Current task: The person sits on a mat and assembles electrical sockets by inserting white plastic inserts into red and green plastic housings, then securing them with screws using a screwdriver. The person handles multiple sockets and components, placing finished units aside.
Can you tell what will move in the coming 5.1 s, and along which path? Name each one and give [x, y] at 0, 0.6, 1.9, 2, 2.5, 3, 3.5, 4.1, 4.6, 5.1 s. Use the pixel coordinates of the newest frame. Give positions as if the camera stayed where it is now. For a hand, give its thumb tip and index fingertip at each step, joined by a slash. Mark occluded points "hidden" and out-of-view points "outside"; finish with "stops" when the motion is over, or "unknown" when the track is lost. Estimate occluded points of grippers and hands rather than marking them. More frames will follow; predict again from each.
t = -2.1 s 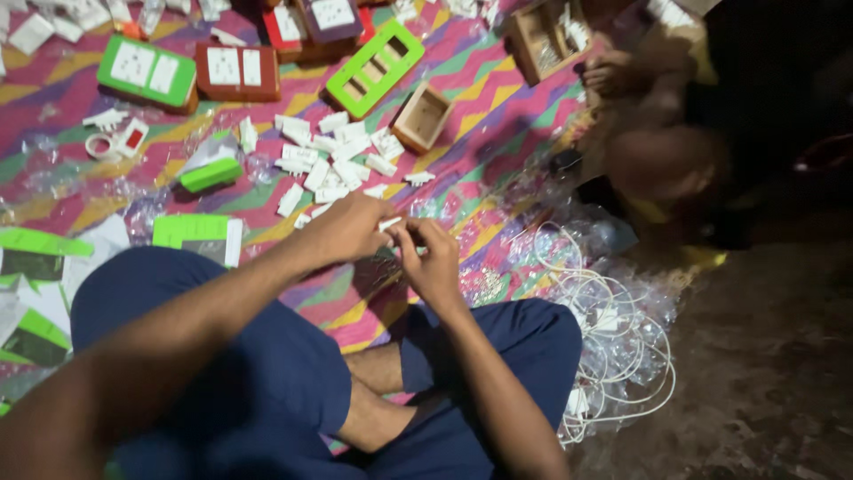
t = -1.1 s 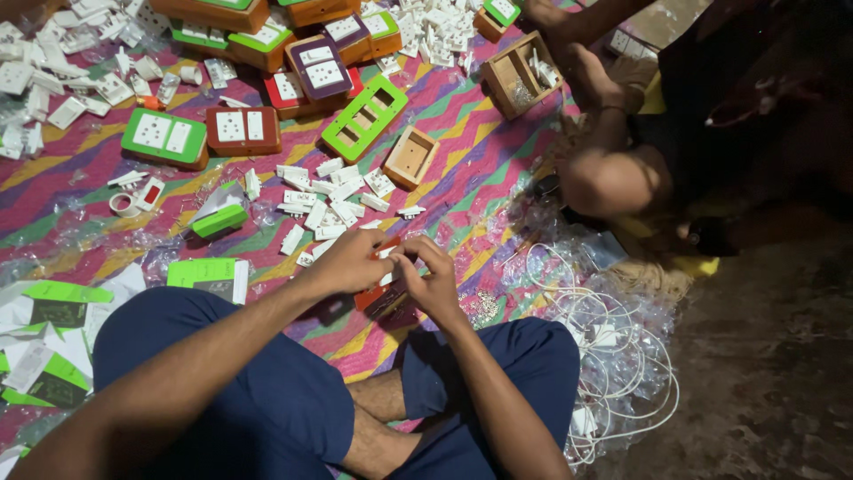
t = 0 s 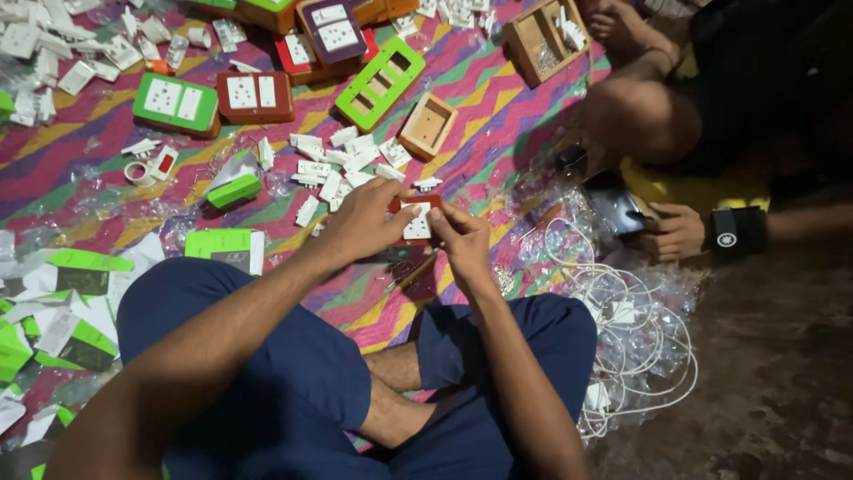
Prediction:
red faceplate with white socket: [414, 220] [395, 220] [446, 310] [457, 309] [449, 273] [443, 250] stops
left hand: [416, 210]/[402, 198] [392, 198]/[396, 212] [458, 285]/[458, 292] [455, 291]/[463, 302] [437, 256]/[460, 255] [419, 220]/[464, 248] [424, 229]/[466, 256] [420, 224]/[464, 263] [413, 222]/[464, 251] [411, 219]/[462, 247]
right hand: [435, 213]/[425, 204] [504, 287]/[509, 275] [511, 252]/[524, 251] [517, 251]/[530, 251] [520, 237]/[532, 236] [478, 260]/[482, 251] [465, 267]/[473, 256] [458, 270]/[473, 258] [526, 282]/[477, 275] [532, 283]/[476, 269]

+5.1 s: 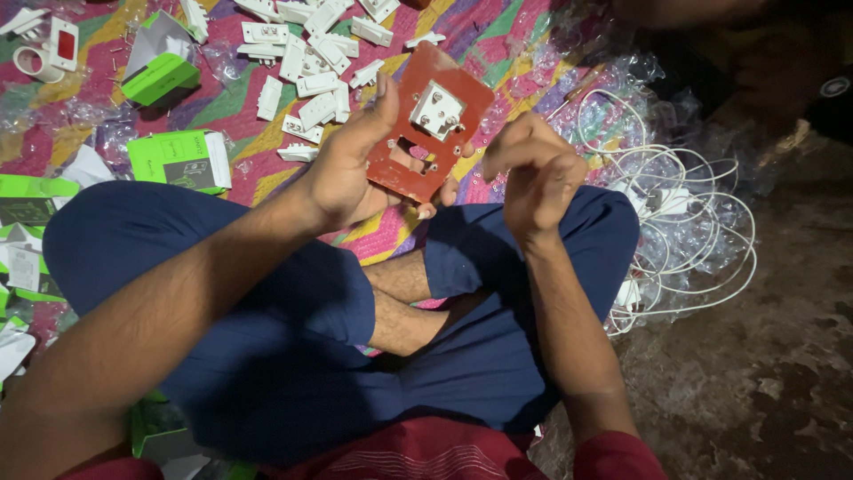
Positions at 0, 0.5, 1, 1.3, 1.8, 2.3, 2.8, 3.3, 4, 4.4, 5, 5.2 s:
red faceplate with white socket: [428, 124] [425, 116] [414, 98] [395, 68] [413, 84] [410, 79] [420, 82] [427, 93] [424, 105] [419, 105] [385, 62] [397, 37]
small metal screw: hidden hidden hidden hidden hidden hidden [468, 124] [450, 118] hidden hidden hidden hidden
left hand: [375, 74]/[462, 114] [372, 70]/[458, 110] [373, 66]/[438, 97] [419, 112]/[409, 53] [427, 119]/[396, 43] [423, 110]/[390, 38] [430, 114]/[394, 44] [434, 130]/[406, 62] [429, 136]/[393, 89] [439, 113]/[394, 76] [381, 31]/[403, 60] outside/[385, 60]
right hand: [561, 163]/[483, 145] [546, 165]/[478, 131] [556, 114]/[497, 157] [448, 156]/[448, 150] [421, 160]/[419, 128] [422, 156]/[425, 138] [477, 130]/[475, 121] [465, 120]/[490, 99] [446, 125]/[474, 92] [468, 150]/[475, 116] [462, 154]/[465, 150] [468, 133]/[478, 126]

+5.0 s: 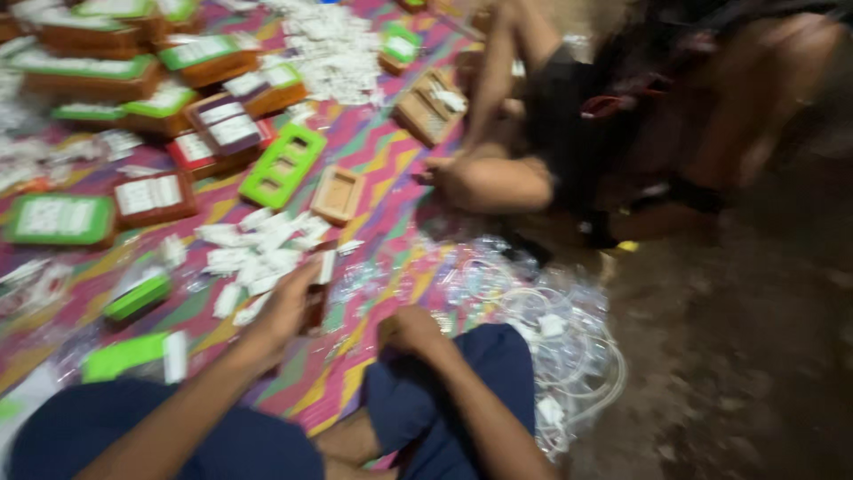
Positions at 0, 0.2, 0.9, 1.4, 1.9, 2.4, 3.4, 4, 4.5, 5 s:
red faceplate with white socket: [317, 287] [325, 271] [319, 277] [308, 276] [320, 286] [342, 313] [358, 316] [343, 305] [341, 304] [350, 293]
left hand: [313, 269]/[330, 283] [312, 245]/[317, 286] [313, 246]/[320, 280] [304, 244]/[312, 280] [316, 255]/[318, 294] [346, 285]/[348, 316] [359, 297]/[374, 322] [339, 285]/[346, 304] [335, 279]/[348, 291] [344, 281]/[352, 295]
right hand: [386, 342]/[388, 338] [388, 324]/[395, 317] [387, 329]/[398, 319] [386, 311]/[392, 306] [388, 282]/[386, 274] [363, 302]/[361, 291] [381, 310]/[380, 302] [385, 310]/[387, 303] [413, 356]/[414, 350] [400, 384]/[390, 372]

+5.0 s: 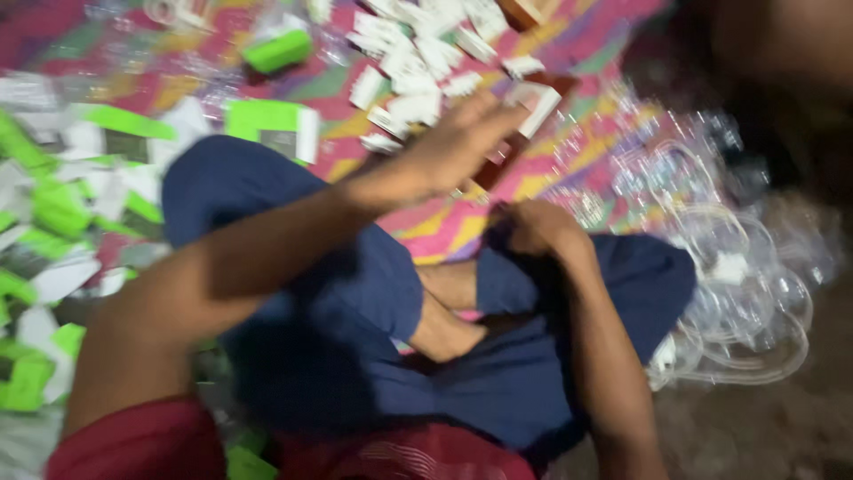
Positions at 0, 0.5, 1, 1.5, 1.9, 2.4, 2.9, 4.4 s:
red faceplate with white socket: [520, 127] [520, 118] [535, 144] [547, 163] [547, 158] [539, 149] [525, 167] [504, 122]
left hand: [523, 107]/[517, 129] [524, 95]/[516, 133] [536, 113]/[518, 167] [550, 143]/[543, 157] [546, 146]/[541, 147] [543, 137]/[536, 141] [540, 137]/[527, 174] [521, 81]/[501, 136]
right hand: [512, 239]/[504, 223] [500, 232]/[499, 208] [571, 165]/[575, 163] [580, 166]/[585, 162] [582, 166]/[577, 166] [572, 157]/[568, 155] [549, 166]/[561, 159] [496, 144]/[538, 89]

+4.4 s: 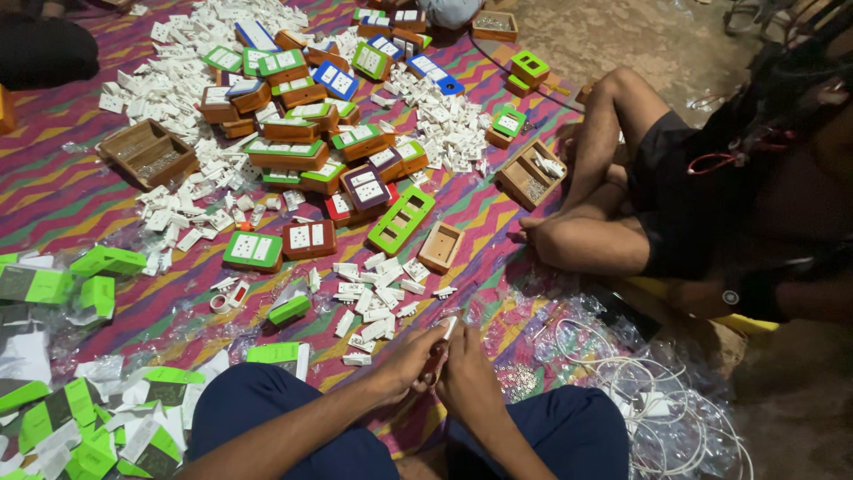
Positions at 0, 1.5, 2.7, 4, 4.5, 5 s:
red faceplate with white socket: [441, 347] [440, 346] [432, 349] [445, 353] [443, 348] [438, 329]
left hand: [443, 321]/[442, 356] [441, 321]/[435, 350] [433, 328]/[424, 359] [446, 333]/[440, 370] [451, 335]/[434, 358] [454, 355]/[416, 318]
right hand: [441, 362]/[456, 323] [432, 374]/[457, 322] [449, 384]/[454, 335] [481, 376]/[473, 341] [467, 378]/[466, 331] [509, 359]/[506, 342]

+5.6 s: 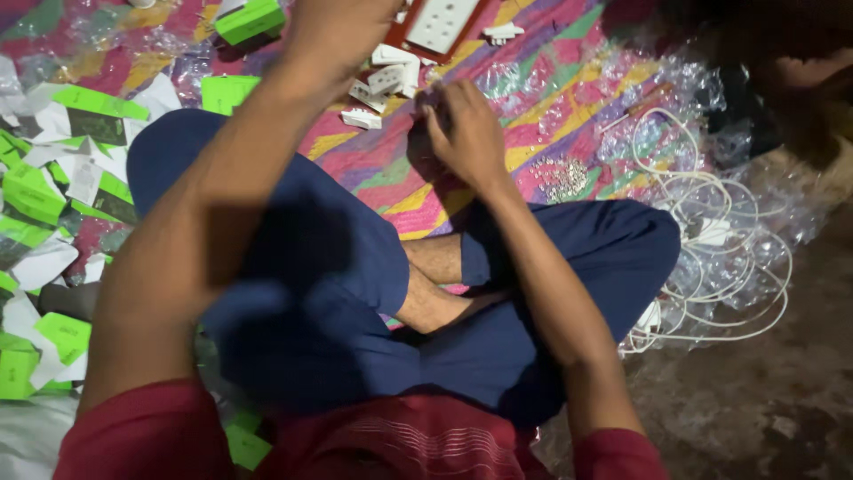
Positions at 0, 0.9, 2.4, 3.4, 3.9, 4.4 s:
red faceplate with white socket: [432, 21] [443, 17] [437, 22] [443, 45] [452, 80] [462, 93]
white switch insert: [429, 93] [543, 40] [452, 10] [435, 35] [451, 69] [457, 80]
left hand: outside outside outside [458, 54]/[466, 3] [470, 90]/[477, 34] [468, 105]/[470, 61]
right hand: [427, 110]/[437, 83] [578, 15]/[574, 20] [450, 31]/[450, 30] [554, 171]/[562, 153] [544, 175]/[552, 160] [485, 182]/[476, 167]

